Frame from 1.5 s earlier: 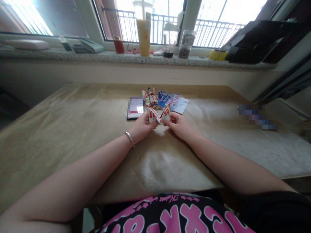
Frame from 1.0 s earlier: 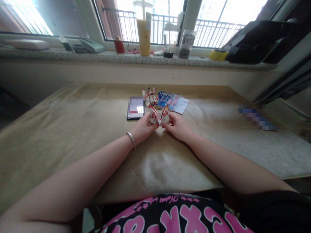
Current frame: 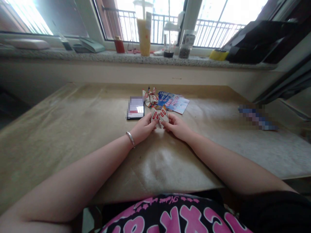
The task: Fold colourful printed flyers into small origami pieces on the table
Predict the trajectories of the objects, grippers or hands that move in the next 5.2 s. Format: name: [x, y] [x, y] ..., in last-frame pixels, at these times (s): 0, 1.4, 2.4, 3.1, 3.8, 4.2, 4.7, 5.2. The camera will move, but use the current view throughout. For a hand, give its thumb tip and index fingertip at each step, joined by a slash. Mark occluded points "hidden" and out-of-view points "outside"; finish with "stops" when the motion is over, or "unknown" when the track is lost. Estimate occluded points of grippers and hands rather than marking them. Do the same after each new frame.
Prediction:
folded red and white flyer: [160, 118] [161, 123] [161, 123] [161, 123] [160, 127] [161, 125] [161, 124] [161, 122]

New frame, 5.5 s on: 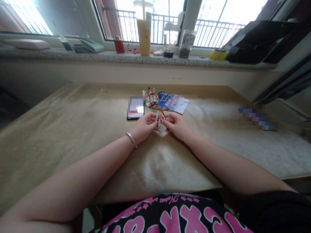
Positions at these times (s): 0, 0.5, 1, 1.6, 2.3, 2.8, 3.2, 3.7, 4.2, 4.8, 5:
left hand: [162, 123]/[159, 120] [163, 121]/[159, 119] [162, 120]/[158, 119] [163, 122]/[159, 121] [163, 121]/[158, 120] [164, 122]/[159, 120] [163, 120]/[156, 119] [161, 126]/[162, 116] [157, 128]/[161, 114] [160, 128]/[163, 125] [160, 130]/[163, 126]
right hand: [160, 122]/[161, 120] [161, 121]/[161, 120] [162, 120]/[163, 120] [163, 121]/[164, 123] [161, 122]/[162, 122] [162, 121]/[162, 119] [160, 125]/[158, 118] [162, 122]/[159, 115] [164, 124]/[159, 116] [161, 131]/[161, 122] [160, 132]/[162, 123]

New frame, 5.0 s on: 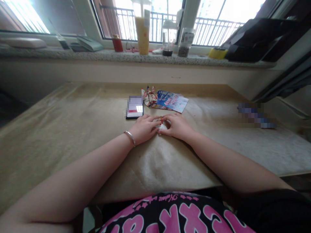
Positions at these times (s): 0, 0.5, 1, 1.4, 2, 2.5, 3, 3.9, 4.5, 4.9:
left hand: [159, 129]/[162, 124] [159, 131]/[162, 124] [159, 132]/[162, 123] [157, 129]/[162, 123] [158, 130]/[160, 125] [158, 129]/[158, 128] [159, 129]/[160, 130] [154, 129]/[157, 130] [154, 128]/[157, 125] [153, 128]/[156, 124]
right hand: [158, 131]/[161, 122] [159, 133]/[161, 121] [164, 128]/[160, 121] [165, 125]/[161, 123] [162, 127]/[163, 123] [163, 124]/[161, 122] [162, 124]/[157, 120] [161, 131]/[159, 123] [159, 132]/[159, 124] [165, 129]/[161, 125]

